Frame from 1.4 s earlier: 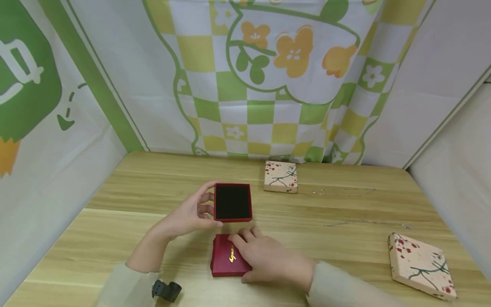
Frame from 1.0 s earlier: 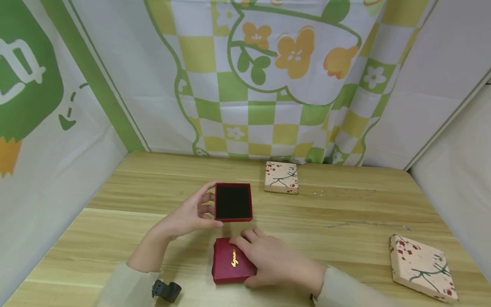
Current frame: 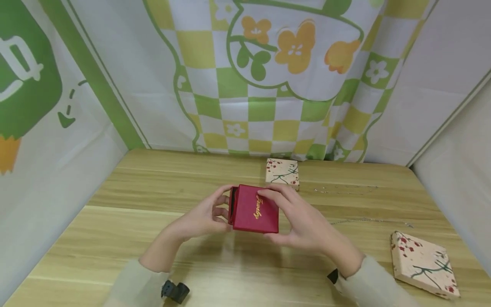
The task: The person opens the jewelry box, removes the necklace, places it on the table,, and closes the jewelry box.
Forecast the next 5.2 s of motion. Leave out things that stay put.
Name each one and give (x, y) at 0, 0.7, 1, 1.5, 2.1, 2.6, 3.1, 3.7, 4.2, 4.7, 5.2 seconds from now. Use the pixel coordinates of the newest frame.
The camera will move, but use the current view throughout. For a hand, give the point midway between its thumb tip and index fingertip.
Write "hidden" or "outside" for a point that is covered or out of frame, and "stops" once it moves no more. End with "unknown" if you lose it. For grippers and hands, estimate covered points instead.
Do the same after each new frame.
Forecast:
red box lid with gold lettering: (256, 209) (257, 209) (258, 209) (258, 207) (258, 209) (256, 205) (266, 200) (281, 193) (279, 202) (284, 205) (283, 205)
left hand: (228, 205) (237, 208) (238, 207) (238, 204) (240, 203) (238, 199) (247, 193) (266, 191) (262, 203) (266, 207) (266, 205)
right hand: (254, 212) (254, 211) (255, 211) (255, 210) (256, 210) (255, 208) (269, 198) (283, 193) (277, 200) (280, 205) (280, 203)

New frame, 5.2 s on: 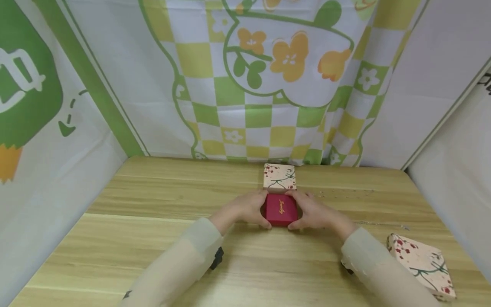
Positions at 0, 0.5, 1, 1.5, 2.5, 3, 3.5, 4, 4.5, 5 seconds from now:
red box lid with gold lettering: (282, 209) (287, 209) (293, 211) (274, 207) stops
cream floral box lid: (422, 264) (422, 264) (422, 264) (422, 264) (414, 265) (412, 262) (400, 254) (378, 231) (345, 214) (312, 207)
left hand: (264, 209) (266, 205) (286, 214) (333, 235) (383, 262) (381, 258) (366, 247) (349, 226) (321, 211) (291, 206)
right hand: (278, 208) (284, 205) (325, 201) (368, 209) (405, 247) (399, 247) (390, 240) (372, 224) (344, 215) (314, 208)

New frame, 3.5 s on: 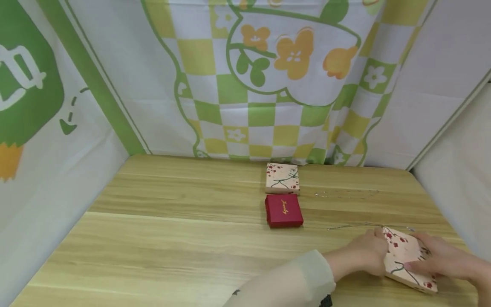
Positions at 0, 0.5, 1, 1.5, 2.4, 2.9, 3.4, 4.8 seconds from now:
cream floral box lid: (408, 258) (386, 235) (353, 218) (321, 210) (291, 209) (284, 210) (286, 206) (302, 208)
cream box base with white interior: hidden hidden hidden hidden hidden (265, 227) (263, 224) (250, 197)
left hand: (371, 248) (354, 228) (325, 211) (295, 207) (265, 206) (260, 210) (259, 209) (226, 195)
right hand: (396, 242) (377, 225) (348, 217) (318, 209) (288, 209) (283, 211) (284, 205) (297, 209)

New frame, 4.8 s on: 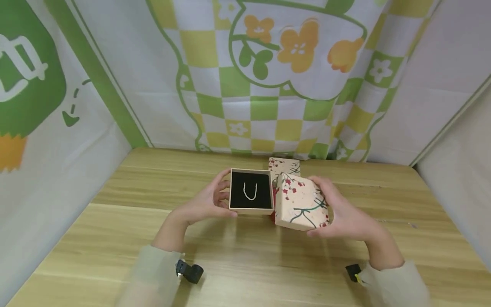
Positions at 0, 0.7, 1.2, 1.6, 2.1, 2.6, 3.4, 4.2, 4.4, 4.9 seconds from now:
cream floral box lid: (304, 203) (308, 247) (307, 250) (304, 253) stops
cream box base with white interior: (252, 192) (241, 212) (247, 215) (250, 216) (250, 217) (255, 217) stops
black foam necklace insert: (252, 190) (240, 211) (247, 214) (249, 215) (250, 216) (254, 215) (260, 215) stops
silver chain necklace: (250, 194) (240, 215) (247, 217) (249, 218) (250, 220) (254, 218) (259, 217) stops
left hand: (228, 189) (217, 207) (223, 210) (226, 210) (226, 211) (230, 211) (237, 209) stops
right hand: (299, 204) (303, 244) (303, 248) (299, 251) (291, 240) (278, 204) (263, 208) (266, 204) stops

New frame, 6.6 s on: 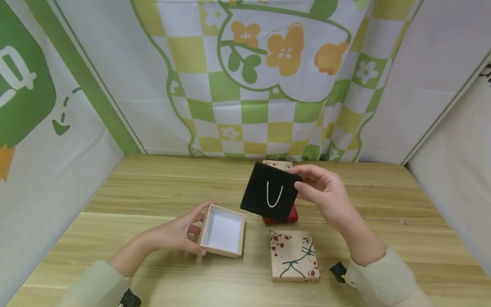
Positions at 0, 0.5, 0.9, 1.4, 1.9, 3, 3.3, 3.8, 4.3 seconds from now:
cream box base with white interior: (222, 231) (217, 240) (218, 244) (217, 251) stops
black foam necklace insert: (271, 193) (272, 201) (264, 221) (263, 229) (259, 229) (257, 228) (259, 224) (255, 223) (254, 225)
silver chain necklace: (274, 196) (274, 205) (266, 224) (265, 232) (261, 231) (259, 230) (260, 226) (255, 225) (255, 226)
left hand: (205, 223) (197, 232) (199, 236) (194, 231) (226, 220) (239, 221) stops
right hand: (283, 180) (282, 187) (273, 203) (270, 209) (267, 209) (268, 205) (263, 218) (252, 231) (252, 233)

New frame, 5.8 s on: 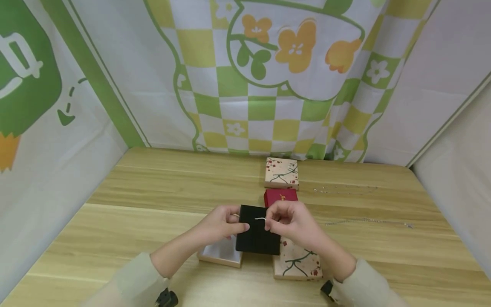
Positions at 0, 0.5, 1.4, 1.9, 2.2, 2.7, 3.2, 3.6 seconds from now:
silver chain necklace: (262, 219) (263, 217) (267, 214) (269, 212) (269, 211) (271, 209) (274, 206) (278, 203)
right hand: (260, 222) (263, 218) (268, 211) (271, 208) (273, 207) (275, 204) (283, 198) (290, 193)

